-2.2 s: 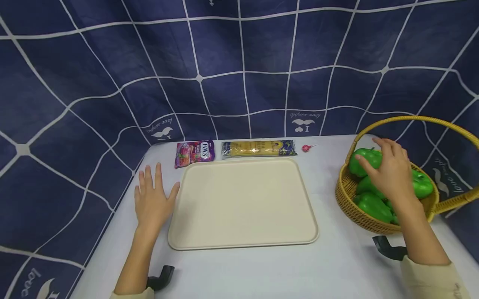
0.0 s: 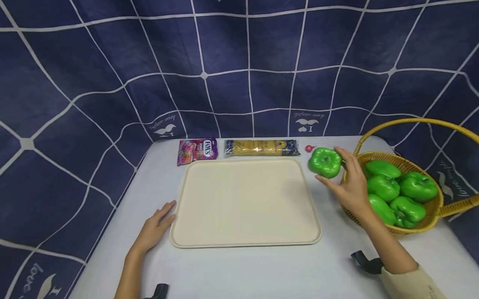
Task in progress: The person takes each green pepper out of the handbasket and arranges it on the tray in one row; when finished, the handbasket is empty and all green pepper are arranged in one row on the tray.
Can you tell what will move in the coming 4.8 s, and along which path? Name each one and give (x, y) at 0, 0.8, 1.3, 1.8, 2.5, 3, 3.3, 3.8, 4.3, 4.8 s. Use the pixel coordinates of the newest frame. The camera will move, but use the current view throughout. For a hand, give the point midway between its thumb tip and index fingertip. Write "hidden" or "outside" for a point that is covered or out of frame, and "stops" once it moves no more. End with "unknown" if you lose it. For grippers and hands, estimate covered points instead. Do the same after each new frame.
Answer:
green bell pepper: (325, 163) (241, 177) (207, 176) (186, 177) stops
right hand: (327, 164) (237, 176) (202, 174) (180, 175) (187, 171) (240, 173) (324, 160) (398, 170) (392, 179) (389, 182)

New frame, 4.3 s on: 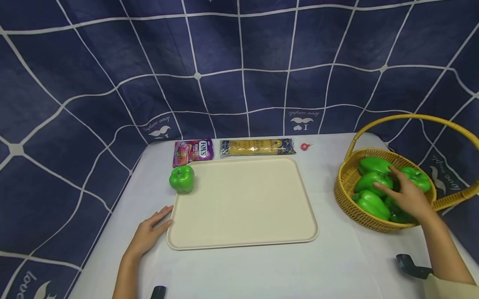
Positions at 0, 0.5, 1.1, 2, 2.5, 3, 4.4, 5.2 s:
green bell pepper: (375, 184) (375, 182) (378, 181) (322, 165) (247, 169) (235, 177) (204, 175) (205, 176)
right hand: (386, 174) (384, 178) (383, 179) (320, 165) (241, 168) (227, 174) (199, 172) (229, 176)

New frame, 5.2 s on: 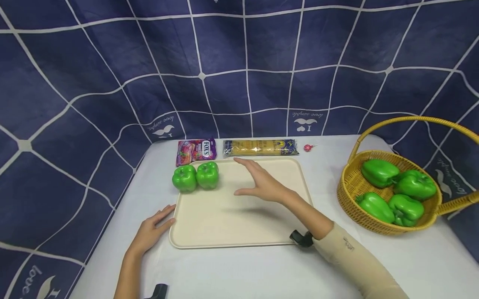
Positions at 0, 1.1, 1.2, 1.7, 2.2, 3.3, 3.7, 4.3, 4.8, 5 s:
green bell pepper: (376, 207) (376, 207) (376, 207) (375, 206) (375, 206) (381, 204) (382, 204) (374, 189) (323, 185) (301, 190)
right hand: (232, 175) (373, 192) (372, 193) (369, 200) (370, 201) (377, 202) (379, 203) (372, 187) (321, 184) (300, 186)

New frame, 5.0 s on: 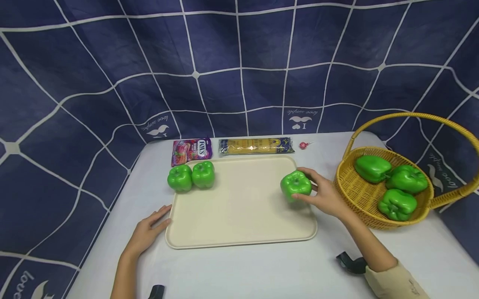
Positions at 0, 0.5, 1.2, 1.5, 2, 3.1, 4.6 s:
green bell pepper: (296, 187) (282, 189) (242, 178) (232, 174) (226, 174) stops
right hand: (295, 183) (276, 184) (234, 172) (224, 168) (217, 167) (218, 171) (356, 156)

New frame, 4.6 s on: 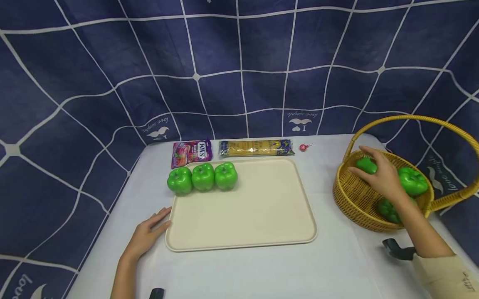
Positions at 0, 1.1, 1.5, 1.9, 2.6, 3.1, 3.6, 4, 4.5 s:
green bell pepper: (370, 169) (372, 171) (371, 170) (371, 167) (344, 172) (300, 171) (265, 170) (257, 172) (257, 174)
right hand: (356, 159) (377, 169) (376, 169) (376, 167) (352, 174) (295, 170) (257, 168) (248, 171) (251, 175)

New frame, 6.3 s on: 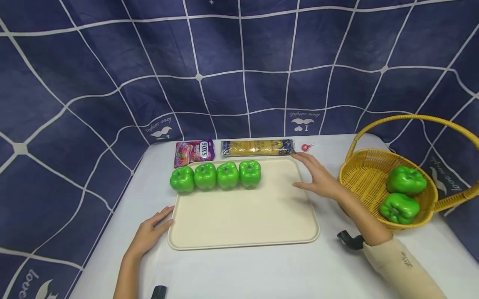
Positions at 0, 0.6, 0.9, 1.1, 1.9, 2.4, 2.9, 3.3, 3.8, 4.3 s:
green bell pepper: (406, 180) (406, 180) (406, 180) (406, 180) (398, 178) (375, 174) (307, 171) (289, 173) (287, 174) (275, 174)
right hand: (292, 171) (389, 164) (404, 168) (407, 169) (401, 172) (375, 170) (304, 166) (284, 170) (284, 173) (273, 172)

